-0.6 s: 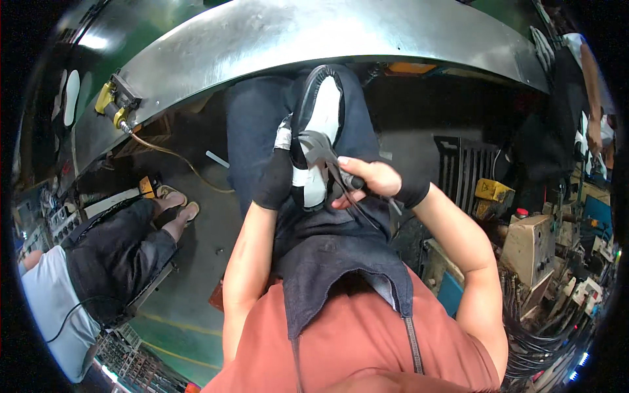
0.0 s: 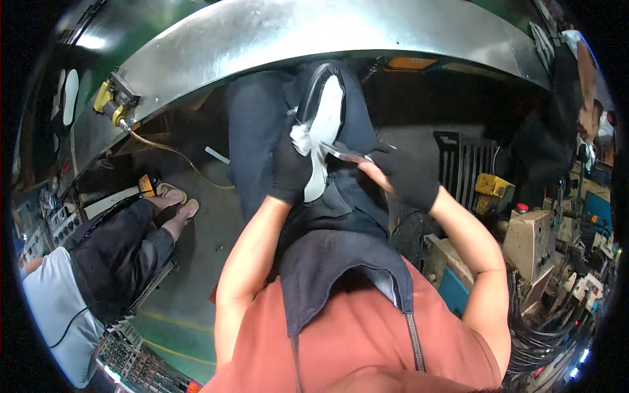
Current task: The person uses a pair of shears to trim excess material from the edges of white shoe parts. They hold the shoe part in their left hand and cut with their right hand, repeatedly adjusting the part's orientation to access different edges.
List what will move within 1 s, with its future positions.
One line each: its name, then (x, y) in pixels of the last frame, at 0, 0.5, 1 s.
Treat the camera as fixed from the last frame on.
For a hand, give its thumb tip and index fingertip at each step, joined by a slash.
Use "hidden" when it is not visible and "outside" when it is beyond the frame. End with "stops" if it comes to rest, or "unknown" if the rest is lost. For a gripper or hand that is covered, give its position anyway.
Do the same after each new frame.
metal shears: (354, 157) (367, 173) (355, 148)
left hand: (310, 137)/(301, 120) (313, 151)/(302, 126) (328, 163)/(302, 119)
right hand: (364, 171)/(368, 166) (375, 181)/(384, 181) (358, 157)/(358, 171)

